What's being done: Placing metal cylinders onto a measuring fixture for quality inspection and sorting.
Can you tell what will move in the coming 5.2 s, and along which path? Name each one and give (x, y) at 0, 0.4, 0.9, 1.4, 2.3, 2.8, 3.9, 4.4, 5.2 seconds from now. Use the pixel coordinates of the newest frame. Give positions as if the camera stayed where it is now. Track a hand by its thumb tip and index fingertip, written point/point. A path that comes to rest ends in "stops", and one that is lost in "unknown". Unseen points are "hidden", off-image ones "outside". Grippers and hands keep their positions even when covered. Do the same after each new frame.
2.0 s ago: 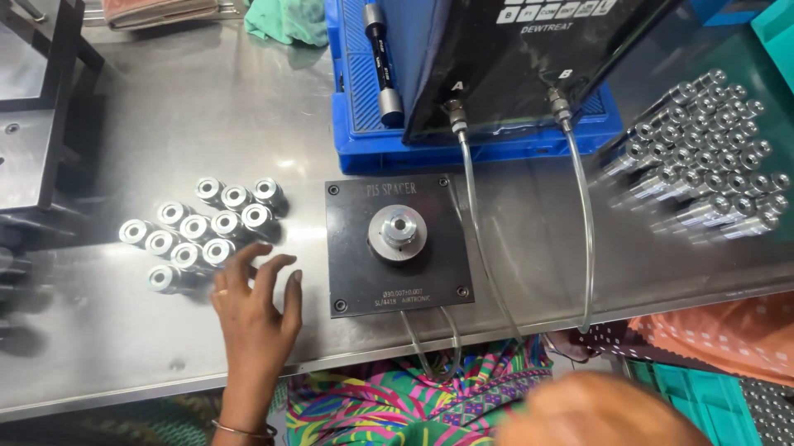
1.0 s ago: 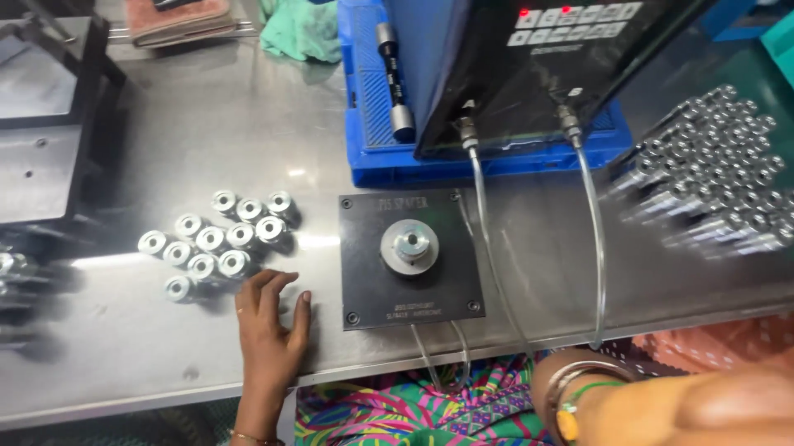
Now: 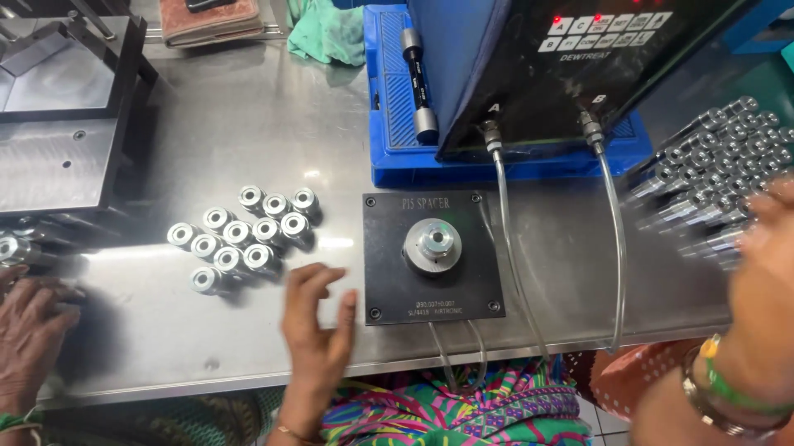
shiny metal cylinder: (435, 242) (436, 232) (435, 235) (442, 222) (280, 267) (281, 272) hidden hidden hidden
shiny metal cylinder: hidden hidden hidden (686, 224) (443, 247) (431, 245) (450, 238) (448, 234) (437, 241)
shiny metal cylinder: hidden hidden hidden hidden hidden hidden (521, 233) (529, 239) (502, 234)
left hand: (353, 290)/(341, 271) (455, 242)/(441, 210) (450, 257)/(446, 213) (461, 247)/(452, 202) (297, 273)/(277, 253) (296, 269)/(271, 250) (482, 248)/(456, 214) (473, 250)/(469, 216) (445, 259)/(447, 221)
right hand: (739, 211)/(740, 190) (643, 245)/(664, 225) (663, 222)/(707, 188) (660, 225)/(697, 213) (430, 265)/(435, 220) (421, 271)/(413, 222) (511, 239)/(514, 210) (521, 246)/(523, 211) (491, 247)/(513, 199)

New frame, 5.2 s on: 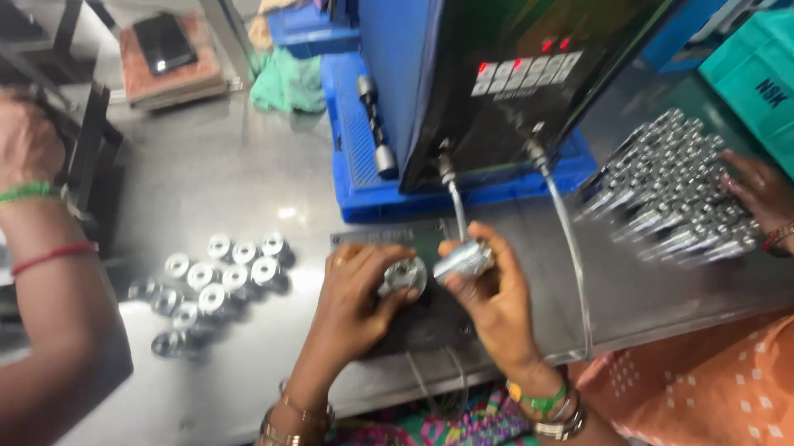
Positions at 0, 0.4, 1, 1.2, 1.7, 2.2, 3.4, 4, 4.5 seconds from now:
shiny metal cylinder: (401, 276) (276, 270) (217, 326) (222, 311) stops
shiny metal cylinder: (463, 263) (384, 283) (370, 294) (384, 281) (409, 274) (426, 265) (401, 257) (370, 267) (414, 262)
left hand: (411, 293)/(408, 256) (298, 277)/(263, 258) (255, 317)/(243, 298) (356, 274)/(339, 258) (414, 285)/(407, 251) (435, 276)/(430, 254) (406, 265)/(399, 248) (376, 280)/(370, 263) (421, 271)/(417, 250)
right hand: (452, 277)/(470, 228) (382, 294)/(387, 247) (377, 312)/(370, 256) (386, 298)/(381, 243) (585, 221)/(613, 184) outside (666, 233)/(663, 222) (670, 99)/(675, 93) (662, 124)/(661, 129)

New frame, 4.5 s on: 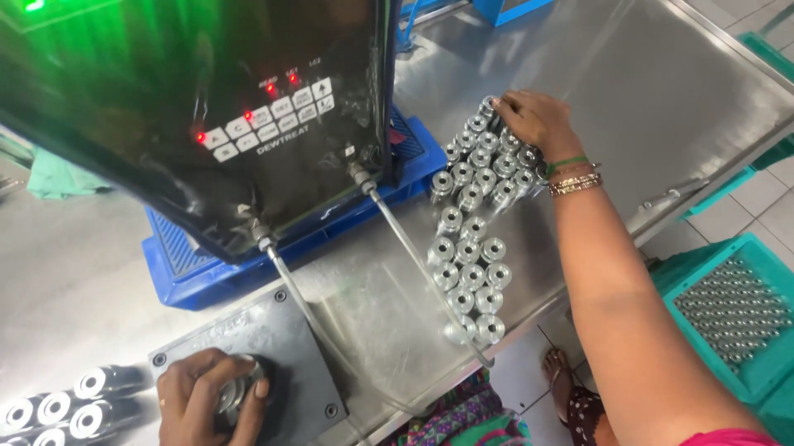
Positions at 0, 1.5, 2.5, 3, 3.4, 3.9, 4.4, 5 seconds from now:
shiny metal cylinder: (236, 388) outside outside outside outside outside stops
shiny metal cylinder: hidden hidden (525, 274) (220, 432) outside (190, 436) (166, 442) (165, 444)
shiny metal cylinder: hidden hidden (531, 296) (290, 415) (298, 407) (308, 397) (349, 359) (332, 351)
left hand: (263, 382)/(243, 366) (237, 425)/(212, 399) (207, 441)/(169, 410) outside outside outside outside outside/(157, 423)
right hand: (496, 103)/(503, 105) (474, 336)/(502, 244) (507, 281)/(520, 253) outside/(199, 392) outside (247, 396)/(233, 349) (347, 344)/(335, 332) (309, 390)/(312, 327)

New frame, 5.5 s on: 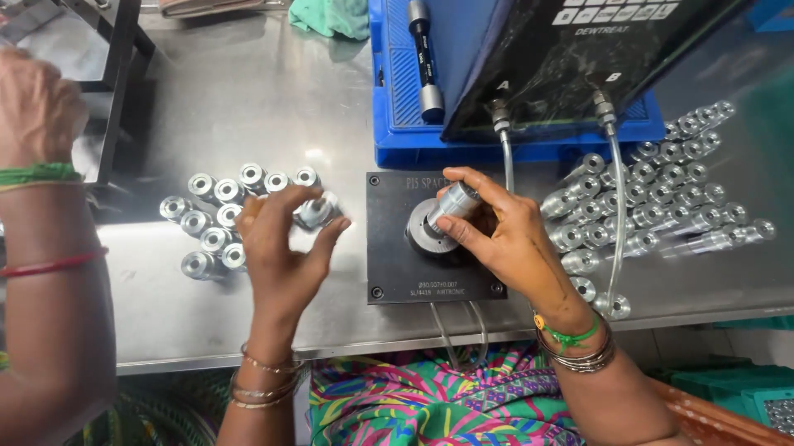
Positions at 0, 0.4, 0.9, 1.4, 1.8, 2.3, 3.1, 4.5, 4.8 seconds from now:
shiny metal cylinder: (316, 212) (266, 269) (235, 255) stops
shiny metal cylinder: (453, 208) (436, 228) (438, 220) (445, 215) (452, 224) (422, 195) (291, 239) (267, 247) (267, 247)
shiny metal cylinder: (612, 305) (612, 305) (612, 305) (589, 280) (604, 283) (616, 223) (474, 203) (460, 222) (458, 217)
shiny metal cylinder: hidden hidden hidden hidden hidden hidden hidden (637, 247) (641, 266)
left hand: (347, 221)/(319, 196) (285, 276)/(263, 256) (337, 247)/(312, 230) (488, 226)/(467, 195) (456, 238)/(477, 211) (454, 222)/(435, 181) (324, 219)/(305, 211) (449, 246)/(455, 204) (454, 244)/(451, 199)
right hand: (440, 225)/(446, 175) (428, 251)/(417, 194) (667, 253)/(680, 236) (544, 270)/(577, 247) (567, 289)/(582, 262) (580, 237)/(613, 198) (438, 244)/(428, 189) (620, 258)/(636, 223) (624, 272)/(651, 243)

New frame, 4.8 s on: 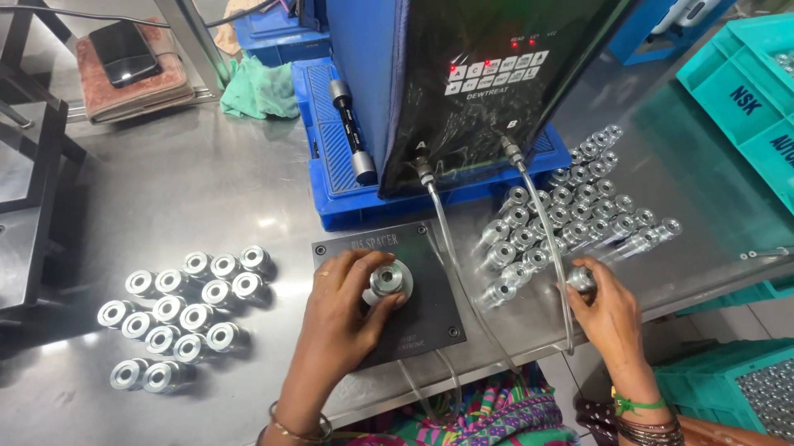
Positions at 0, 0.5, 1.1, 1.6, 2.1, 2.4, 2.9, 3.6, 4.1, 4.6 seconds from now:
shiny metal cylinder: (387, 279) (371, 277) (245, 342) (216, 333) (218, 305) stops
shiny metal cylinder: (581, 280) (589, 244) (386, 280) (387, 280) (393, 279) (385, 282) (385, 285) (357, 259) (247, 342) (236, 329)
shiny metal cylinder: hidden hidden hidden hidden (532, 262) (533, 266) (539, 272) (532, 252) (376, 282) (375, 291)
left hand: (398, 299)/(386, 258) (396, 293)/(378, 265) (265, 346)/(243, 330) (239, 323)/(212, 318) (409, 282)/(391, 257) (398, 311)/(404, 277) (391, 306)/(393, 267) (388, 282)/(355, 249) (270, 346)/(249, 330) (356, 304)/(331, 283)
right hand: (565, 290)/(579, 260) (571, 250)/(590, 209) (372, 311)/(349, 262) (536, 236)/(539, 225) (530, 290)/(537, 244) (530, 289)/(538, 249) (528, 291)/(543, 255) (523, 268)/(539, 220) (380, 303)/(364, 250) (539, 233)/(546, 224)

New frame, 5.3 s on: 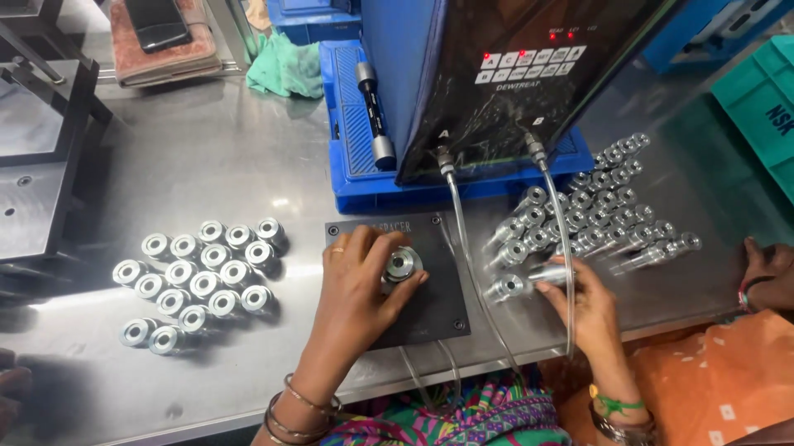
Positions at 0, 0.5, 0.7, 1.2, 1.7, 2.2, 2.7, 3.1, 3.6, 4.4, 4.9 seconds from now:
shiny metal cylinder: (399, 264) (396, 253) (330, 234) (283, 312) (258, 304) (206, 308) stops
shiny metal cylinder: (550, 275) (547, 240) (423, 262) (393, 269) (394, 269) (394, 269) (395, 269) (322, 229) (237, 315) (241, 308) (241, 308)
shiny metal cylinder: (507, 287) (507, 287) (507, 287) (507, 287) (507, 287) (498, 296) (651, 271) (442, 261) (396, 272) (408, 272) (402, 265)
left hand: (422, 276)/(405, 242) (419, 269)/(403, 236) (363, 242)/(330, 217) (303, 313)/(290, 293) (272, 295)/(245, 285) (392, 277)/(366, 251) (416, 286)/(406, 250) (360, 246)/(320, 213) (259, 319)/(239, 307) (415, 290)/(425, 256) (422, 282)/(426, 251)
right hand: (538, 288)/(552, 259) (538, 252)/(557, 204) (416, 283)/(416, 229) (390, 294)/(375, 245) (517, 260)/(520, 259) (488, 315)/(486, 279) (654, 265)/(655, 248) (432, 276)/(440, 225) (383, 289)/(381, 245) (534, 278)/(538, 247) (523, 278)/(536, 250)

